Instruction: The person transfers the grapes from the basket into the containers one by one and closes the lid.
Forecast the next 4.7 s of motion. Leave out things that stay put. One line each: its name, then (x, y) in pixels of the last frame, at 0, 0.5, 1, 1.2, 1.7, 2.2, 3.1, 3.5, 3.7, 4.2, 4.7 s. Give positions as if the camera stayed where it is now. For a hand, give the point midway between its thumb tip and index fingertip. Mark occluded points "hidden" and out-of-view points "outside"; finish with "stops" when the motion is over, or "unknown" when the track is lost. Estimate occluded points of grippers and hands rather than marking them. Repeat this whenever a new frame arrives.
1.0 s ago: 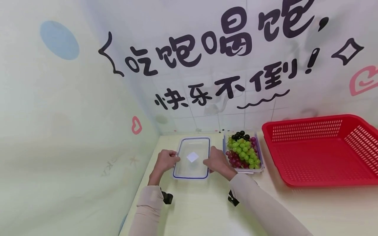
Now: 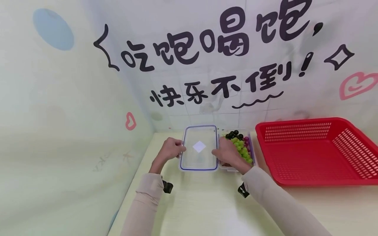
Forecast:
clear plastic lid with blue rim: (199, 147) (213, 144) (224, 140) (228, 139) (231, 135) (231, 131) (229, 123) (229, 121) (228, 122) (231, 123) (231, 128)
left hand: (180, 148) (193, 143) (203, 138) (206, 137) (208, 134) (207, 131) stops
right hand: (210, 148) (223, 146) (237, 143) (240, 143) (243, 139) (243, 137) (246, 132) (245, 128) (245, 128) (246, 126) (246, 123)

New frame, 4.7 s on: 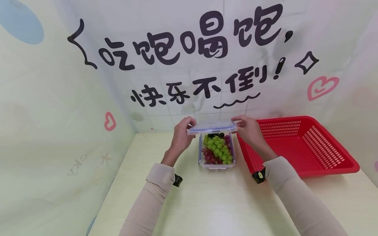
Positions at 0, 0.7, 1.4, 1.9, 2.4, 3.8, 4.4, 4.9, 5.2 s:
clear plastic lid with blue rim: (212, 128) (216, 134) (216, 139) (216, 140) (216, 141) (216, 143) stops
left hand: (189, 129) (192, 131) (198, 136) (200, 138) (199, 136) (197, 135) (196, 138) stops
right hand: (227, 123) (226, 126) (224, 132) (223, 134) (221, 136) (221, 138) (221, 139) (223, 137) (230, 138)

